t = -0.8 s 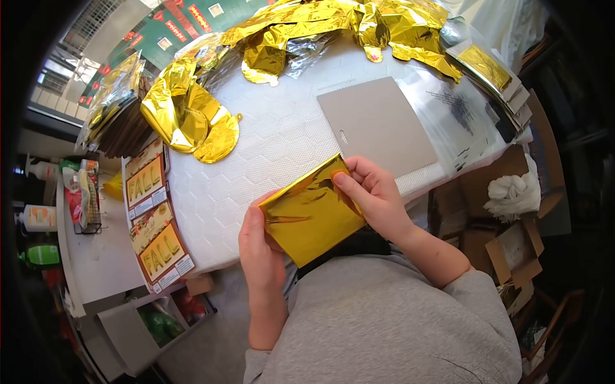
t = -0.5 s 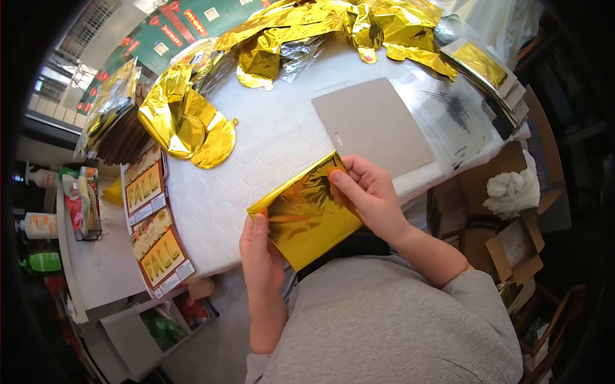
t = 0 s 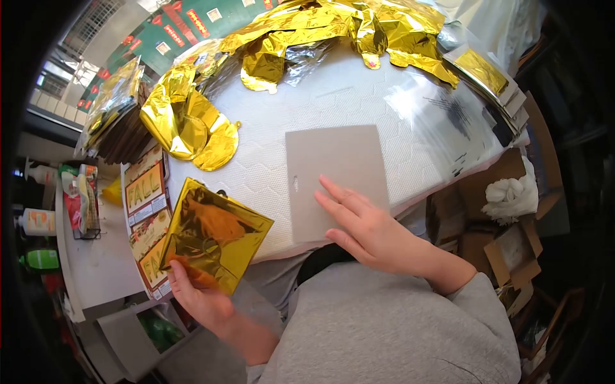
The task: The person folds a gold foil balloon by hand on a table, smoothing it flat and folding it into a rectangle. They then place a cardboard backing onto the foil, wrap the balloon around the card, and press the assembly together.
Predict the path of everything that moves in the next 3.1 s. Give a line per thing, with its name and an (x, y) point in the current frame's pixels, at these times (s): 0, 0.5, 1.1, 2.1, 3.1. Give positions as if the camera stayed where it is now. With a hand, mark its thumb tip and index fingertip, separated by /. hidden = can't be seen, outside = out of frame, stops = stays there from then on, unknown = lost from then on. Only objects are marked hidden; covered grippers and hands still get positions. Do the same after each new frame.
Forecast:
folded gold foil balloon: (215, 236) (249, 244) (277, 228) (335, 186) (325, 177)
gray cardboard backing: (337, 180) (288, 177) (274, 171) stops
crumpled unfolded gold foil balloon: (188, 119) (188, 119) (188, 119) (189, 102) (181, 76)
left hand: (171, 264)/(170, 249) (200, 264)/(202, 246) (231, 228)/(240, 211) (200, 131)/(158, 111) (188, 211)/(192, 197)
right hand: (332, 228)/(325, 189) (314, 206)/(309, 172) (304, 195)/(291, 185) (360, 156)/(347, 154) (341, 147)/(328, 147)

